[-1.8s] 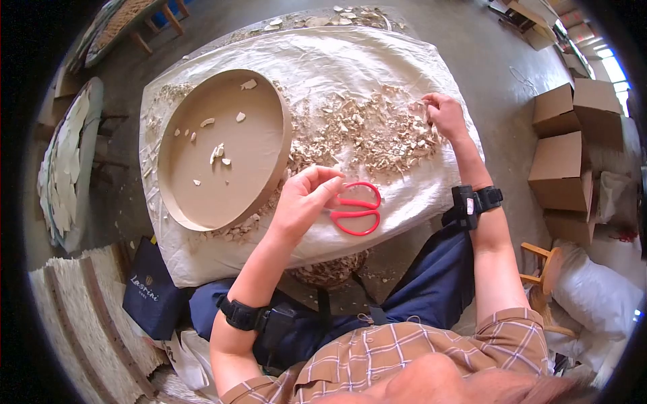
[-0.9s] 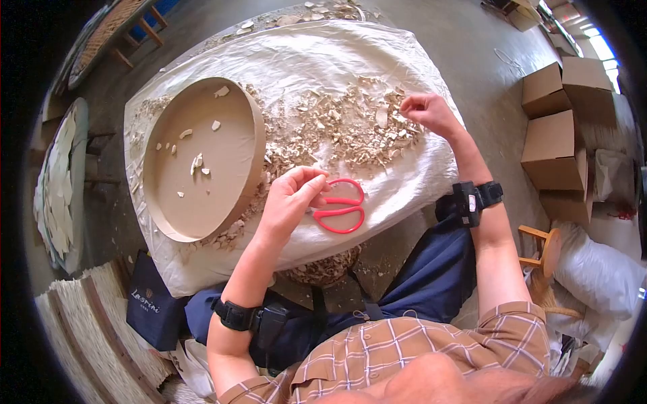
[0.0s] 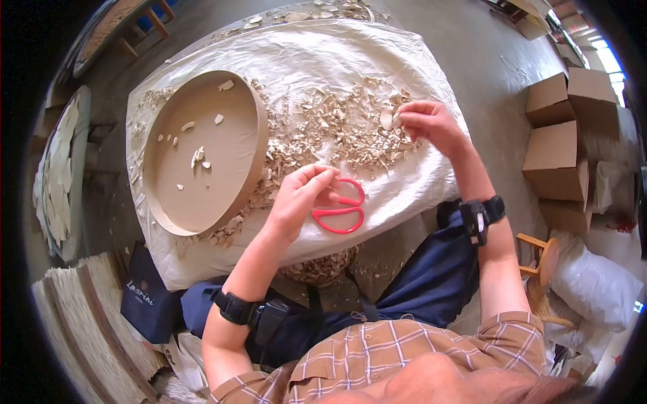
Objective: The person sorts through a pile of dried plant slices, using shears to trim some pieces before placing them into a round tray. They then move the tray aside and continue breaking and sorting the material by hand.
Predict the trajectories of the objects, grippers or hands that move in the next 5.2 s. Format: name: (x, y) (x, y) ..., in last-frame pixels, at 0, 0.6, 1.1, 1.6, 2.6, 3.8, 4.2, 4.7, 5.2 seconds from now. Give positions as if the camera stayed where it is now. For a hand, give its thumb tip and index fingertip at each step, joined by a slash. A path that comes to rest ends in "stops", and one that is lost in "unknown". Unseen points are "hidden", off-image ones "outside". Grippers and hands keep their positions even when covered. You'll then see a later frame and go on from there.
small rounded pale plant slice: (334, 170) (282, 158) (231, 149) stops
left hand: (328, 170)/(337, 175) (191, 142)/(199, 125) (190, 142)/(189, 125) (205, 140)/(202, 123) (210, 139)/(210, 121) (293, 151)/(305, 142) (235, 141)/(249, 132) (196, 139)/(207, 124) (247, 138)/(261, 128)
right hand: (403, 116)/(398, 116) (405, 137)/(403, 121) (420, 113)/(414, 104) (414, 134)/(415, 116) (421, 108)/(415, 92) (346, 129)/(341, 126) (384, 116)/(379, 105) (408, 146)/(406, 136) (393, 132)/(390, 131)

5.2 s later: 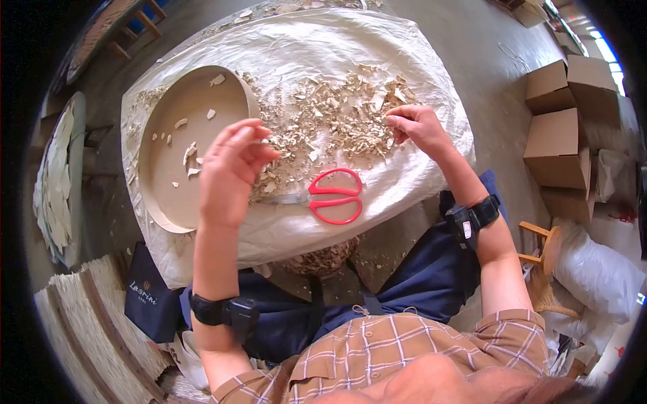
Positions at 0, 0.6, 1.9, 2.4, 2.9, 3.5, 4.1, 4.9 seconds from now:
small pale plant chip: (387, 120) (334, 130) (211, 114) stops
left hand: (235, 130)/(250, 120) (311, 151)/(318, 145) (197, 141)/(216, 127) (210, 135)/(234, 123) (213, 136)/(240, 125) (214, 136)/(243, 126) (210, 139)/(239, 131) (239, 135)/(268, 132)
right hand: (389, 119)/(385, 118) (348, 128)/(339, 127) (404, 132)/(399, 125) (391, 128)/(392, 115) (429, 114)/(419, 95) (401, 124)/(389, 121) (394, 90)/(391, 84) (403, 97)/(394, 92)

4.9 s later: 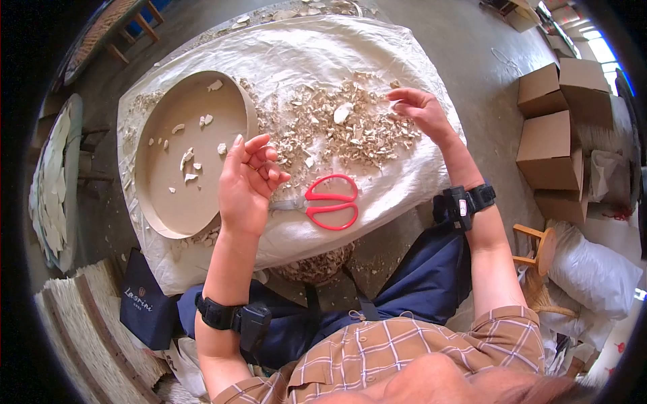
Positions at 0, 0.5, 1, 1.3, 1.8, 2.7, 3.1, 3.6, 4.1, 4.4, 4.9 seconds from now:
bark-edged plant slice: hidden (390, 110) (332, 157) (327, 166) (323, 166) (325, 159) (320, 161) (331, 169) (255, 130) hidden hidden
left hand: (238, 140)/(267, 138) (243, 142)/(270, 141) (328, 172)/(325, 165) (323, 171)/(323, 168) (318, 167)/(320, 166) (309, 162)/(316, 160) (313, 163)/(317, 162) (326, 171)/(334, 170) (250, 135)/(253, 131) (190, 145)/(188, 138) (174, 155)/(174, 141)
right hand: (398, 103)/(390, 98) (392, 112)/(394, 108) (343, 155)/(338, 151) (336, 158)/(331, 160) (332, 166)/(328, 171) (336, 151)/(329, 158) (329, 158)/(327, 161) (341, 157)/(334, 168) (378, 117)/(369, 119) (395, 108)/(390, 103) (337, 136)/(328, 113)

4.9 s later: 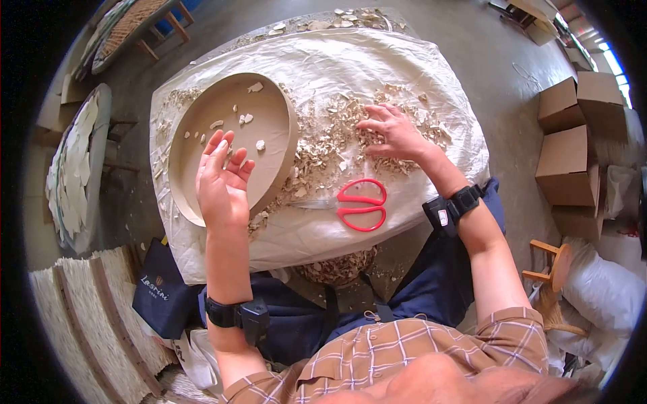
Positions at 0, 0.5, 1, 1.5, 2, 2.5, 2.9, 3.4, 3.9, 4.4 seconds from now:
left hand: (221, 145)/(220, 133) (233, 141)/(236, 128) (238, 137)/(245, 125) (248, 133)/(255, 123) (255, 133)/(264, 123) (258, 132)/(267, 122) (254, 136)/(264, 124) (251, 136)/(262, 127) (260, 133)/(271, 127) (261, 134)/(273, 127)
right hand: (370, 143)/(362, 120) (433, 107)/(432, 91) (447, 125)/(449, 107) (432, 113)/(436, 96) (424, 139)/(423, 129) (412, 155)/(402, 147) (424, 114)/(414, 99) (417, 122)/(409, 109) (476, 122)/(472, 114) (471, 115)/(470, 109)

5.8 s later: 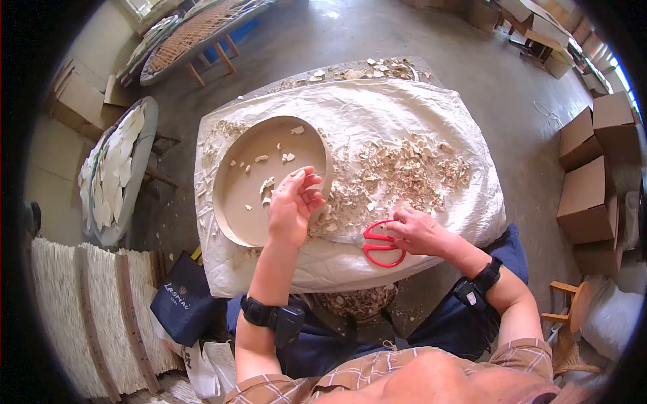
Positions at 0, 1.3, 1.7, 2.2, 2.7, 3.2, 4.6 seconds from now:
red-handled shears: (368, 241) (469, 165) (463, 165) stops
left hand: (298, 174)/(309, 170) (292, 169)/(303, 164) (293, 170)/(304, 165) (340, 186)/(345, 181) (377, 208)/(380, 203) (279, 167)/(270, 157) (297, 172)/(295, 160)
right hand: (398, 239)/(392, 228) (469, 177)/(470, 168) (452, 172)/(452, 166) (424, 180)/(417, 168) (389, 213)/(378, 199) (403, 232)/(395, 227) (418, 176)/(413, 169)

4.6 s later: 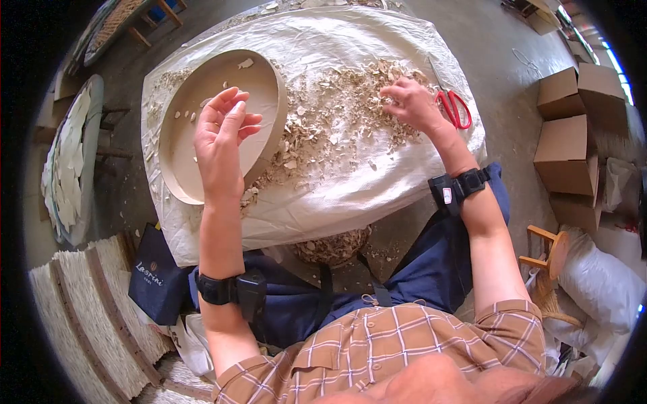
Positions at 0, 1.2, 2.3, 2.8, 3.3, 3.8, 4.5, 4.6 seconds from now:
left hand: (238, 104)/(237, 91) (247, 101)/(248, 89) (251, 103)/(255, 90) (290, 110)/(297, 105) (340, 130)/(340, 129) (230, 105)/(227, 93) (232, 108)/(229, 95) (226, 110)/(222, 96)
right hand: (390, 104)/(384, 96) (405, 93)/(403, 90) (384, 93)/(386, 91) (393, 82)/(388, 85) (345, 128)/(339, 134) (403, 110)/(401, 106) (404, 110)/(402, 106) (404, 105)/(402, 101)

